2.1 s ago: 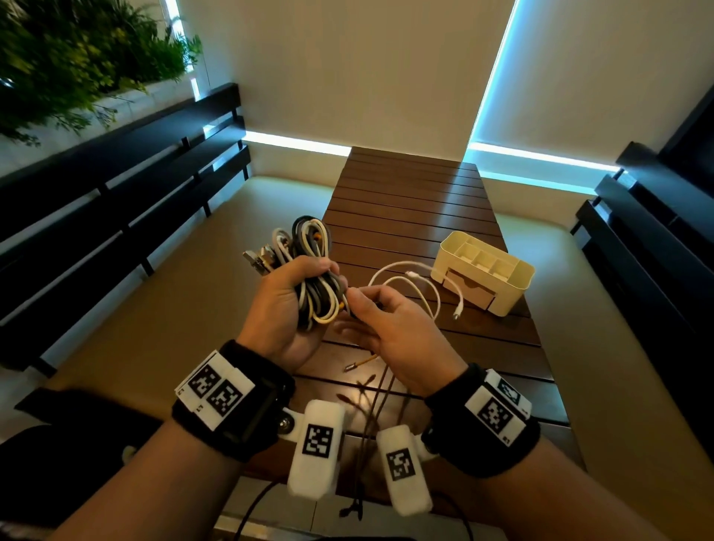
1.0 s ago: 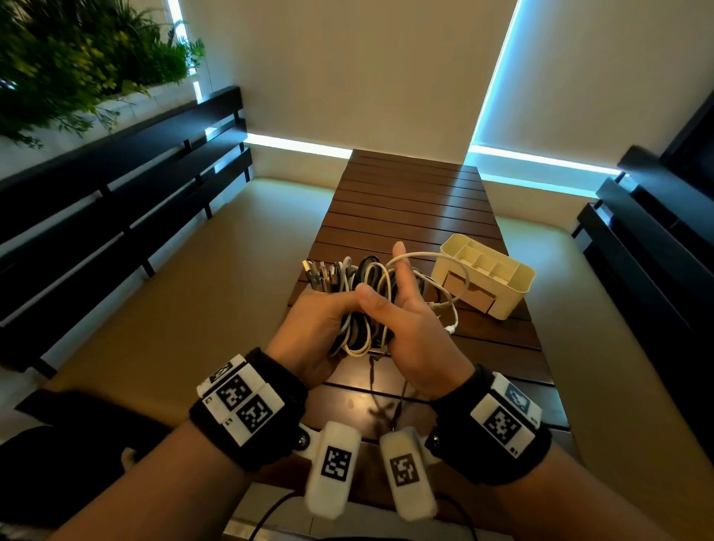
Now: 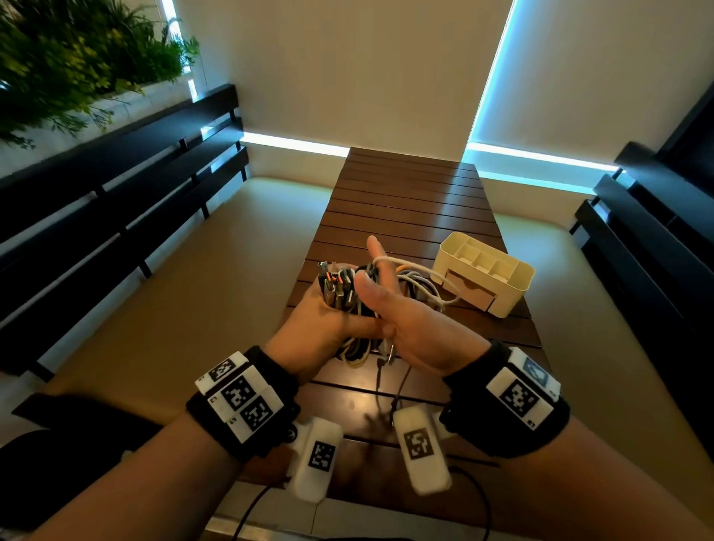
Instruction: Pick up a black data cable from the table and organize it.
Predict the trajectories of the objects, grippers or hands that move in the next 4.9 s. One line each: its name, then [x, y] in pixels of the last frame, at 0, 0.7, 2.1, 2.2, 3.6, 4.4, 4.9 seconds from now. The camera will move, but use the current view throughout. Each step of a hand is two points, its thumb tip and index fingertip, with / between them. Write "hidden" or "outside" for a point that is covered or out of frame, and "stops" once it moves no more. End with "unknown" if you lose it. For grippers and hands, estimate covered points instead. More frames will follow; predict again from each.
bundle of black and white cables: [355, 301] [333, 298] [323, 305] [331, 307] [333, 299] [335, 300] [324, 300]
left hand: [388, 326]/[382, 296] [359, 312]/[365, 297] [340, 319]/[341, 308] [348, 323]/[347, 307] [356, 321]/[363, 294] [351, 326]/[355, 304] [340, 324]/[346, 300]
right hand: [352, 279]/[369, 236] [363, 293]/[377, 258] [409, 312]/[418, 246] [414, 264]/[425, 216] [369, 295]/[367, 264] [349, 313]/[345, 216] [352, 309]/[352, 307]

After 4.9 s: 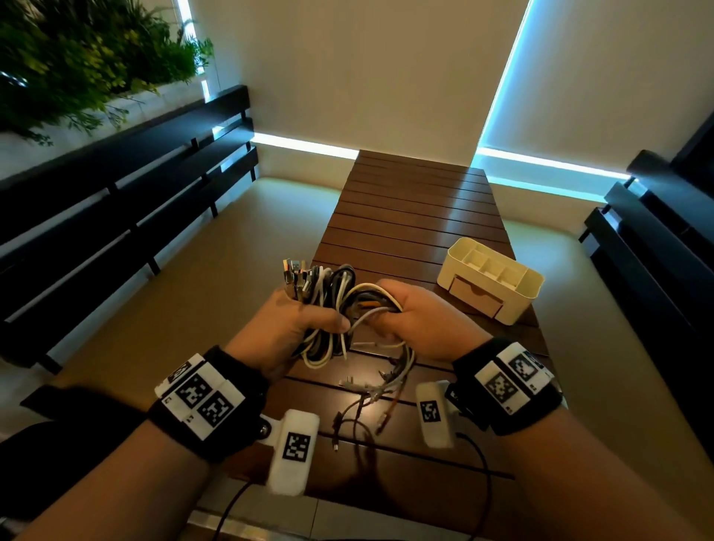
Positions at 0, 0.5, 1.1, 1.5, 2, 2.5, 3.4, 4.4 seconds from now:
bundle of black and white cables: [332, 303] [336, 302] [353, 310] [361, 311] [354, 307] [332, 282] [341, 291] [334, 277]
left hand: [349, 328]/[355, 304] [357, 324]/[365, 300] [375, 326]/[379, 302] [387, 328]/[390, 298] [377, 324]/[384, 300] [346, 289]/[357, 276] [360, 304]/[373, 289] [353, 286]/[368, 273]
right hand: [361, 313]/[360, 311] [379, 289]/[368, 309] [402, 263]/[357, 287] [399, 257]/[363, 265] [385, 250]/[379, 251] [382, 278]/[371, 267] [367, 289]/[387, 289] [378, 284]/[372, 270]

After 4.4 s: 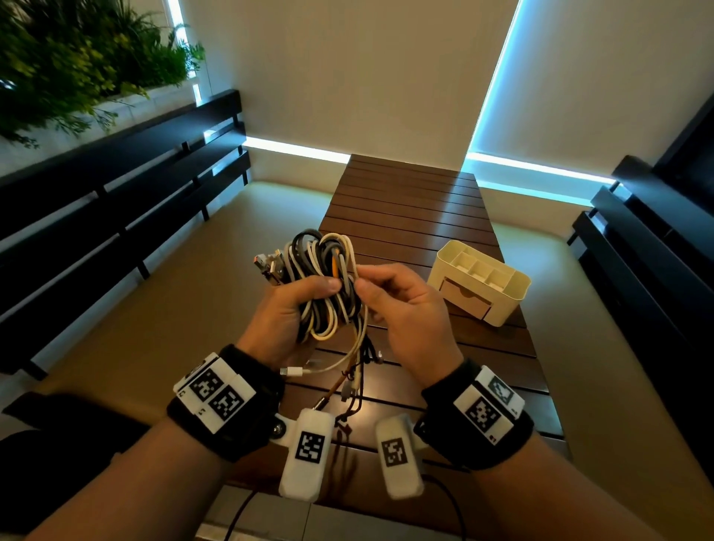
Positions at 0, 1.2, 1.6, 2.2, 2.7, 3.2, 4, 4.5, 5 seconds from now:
bundle of black and white cables: [319, 278] [322, 279] [333, 283] [325, 278] [330, 283] [312, 272] [302, 275] [289, 272] [302, 273]
left hand: [338, 287]/[353, 274] [340, 290]/[357, 277] [350, 292]/[362, 280] [342, 288]/[357, 274] [354, 293]/[366, 269] [344, 284]/[346, 266] [322, 286]/[334, 275] [316, 282]/[318, 266] [325, 273]/[336, 272]
right hand: [363, 285]/[357, 271] [360, 275]/[354, 278] [358, 280]/[368, 279] [367, 278]/[357, 276] [355, 286]/[359, 285] [354, 295]/[367, 283] [333, 336]/[341, 339] [332, 342]/[359, 306] [358, 285]/[317, 313]

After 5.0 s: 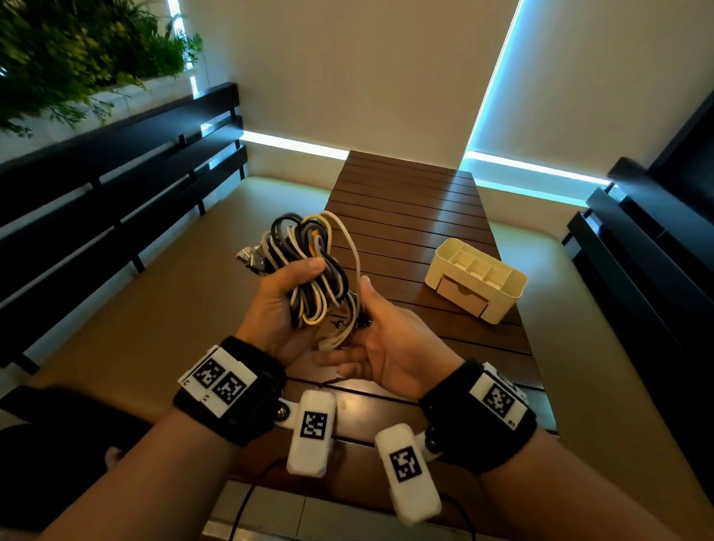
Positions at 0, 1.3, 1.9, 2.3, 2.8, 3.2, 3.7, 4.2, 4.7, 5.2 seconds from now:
bundle of black and white cables: [306, 267] [344, 294] [355, 292] [354, 291] [355, 287] [353, 276] [336, 284] [344, 286] [341, 284] [334, 284]
left hand: [330, 267]/[339, 267] [360, 295]/[374, 281] [373, 300]/[390, 278] [375, 297]/[391, 277] [378, 289]/[386, 271] [372, 270]/[388, 257] [347, 278]/[364, 263] [365, 285]/[371, 273] [367, 284]/[369, 266] [357, 278]/[371, 261]
right hand: [361, 280]/[319, 307] [390, 272]/[374, 249] [408, 250]/[381, 248] [385, 251]/[353, 253] [384, 260]/[353, 276] [396, 240]/[361, 252] [396, 251]/[372, 272] [380, 257]/[355, 247] [373, 256]/[346, 273] [367, 246]/[339, 248]

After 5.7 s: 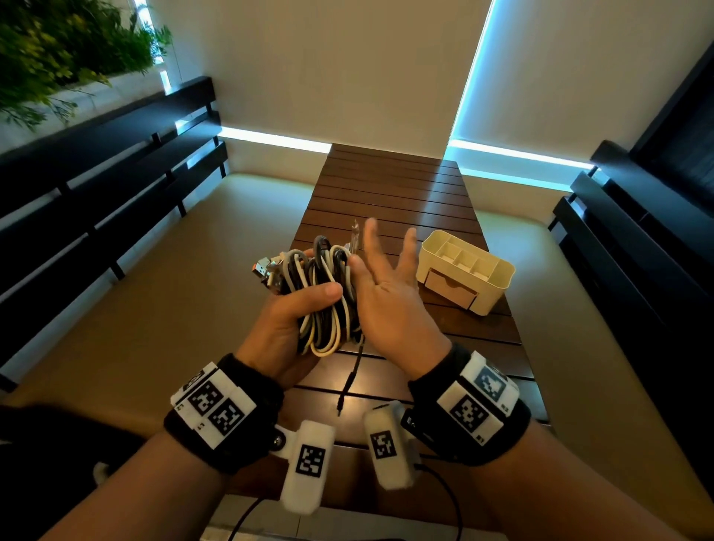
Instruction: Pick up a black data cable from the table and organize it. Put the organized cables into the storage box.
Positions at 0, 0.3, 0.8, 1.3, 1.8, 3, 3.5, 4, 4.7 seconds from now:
bundle of black and white cables: [319, 290] [318, 285] [308, 271] [313, 280] [320, 282] [341, 273] [338, 264] [341, 276] [320, 327]
cream storage box: [465, 271] [465, 271] [465, 271] [465, 271] [465, 271] [465, 271] [460, 262] [438, 286] [386, 336]
pink storage box drawer: [450, 289] [450, 289] [450, 289] [450, 289] [450, 289] [450, 289] [435, 281] [417, 314] [366, 372]
left hand: [350, 286]/[355, 262] [338, 275]/[356, 259] [313, 255]/[336, 240] [320, 268]/[347, 257] [332, 271]/[351, 258] [349, 264]/[360, 261] [345, 254]/[354, 249] [351, 266]/[358, 265] [327, 318]/[338, 315]
right hand: [352, 252]/[365, 215] [359, 252]/[378, 231] [367, 281]/[343, 289] [366, 287]/[375, 249] [357, 279]/[337, 257] [406, 265]/[404, 269] [449, 281]/[454, 270] [438, 294]/[430, 292] [383, 350]/[379, 336]

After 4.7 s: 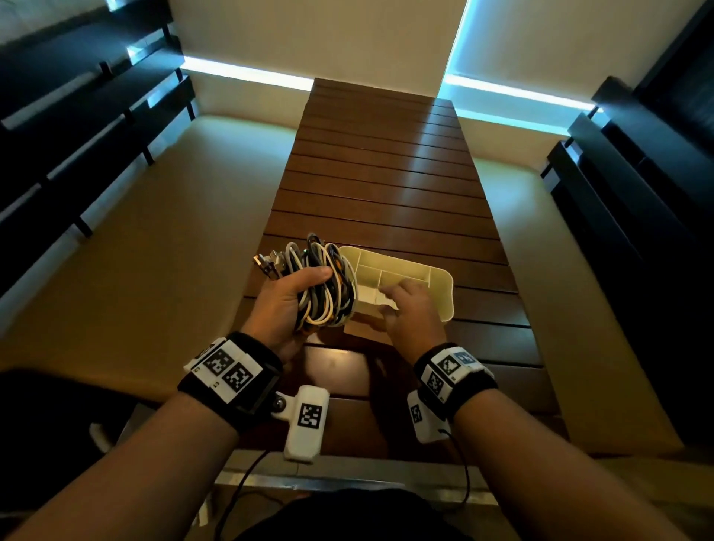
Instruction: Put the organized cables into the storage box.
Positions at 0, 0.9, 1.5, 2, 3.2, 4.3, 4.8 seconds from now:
bundle of black and white cables: [318, 282] [319, 309] [387, 348] [405, 350] [409, 339] [394, 337] [392, 342]
pink storage box drawer: [366, 327] [370, 363] [383, 373] stops
left hand: [327, 273]/[337, 269] [334, 314]/[331, 288] [390, 375]/[390, 324] [391, 363]/[398, 326] [402, 357]/[415, 292] [399, 348]/[393, 312] [384, 347]/[380, 333]
right hand: [384, 304]/[379, 290] [385, 387]/[383, 382] [398, 398]/[390, 376] [398, 386]/[400, 366] [406, 365]/[424, 310] [394, 355]/[404, 325] [395, 354]/[406, 330]

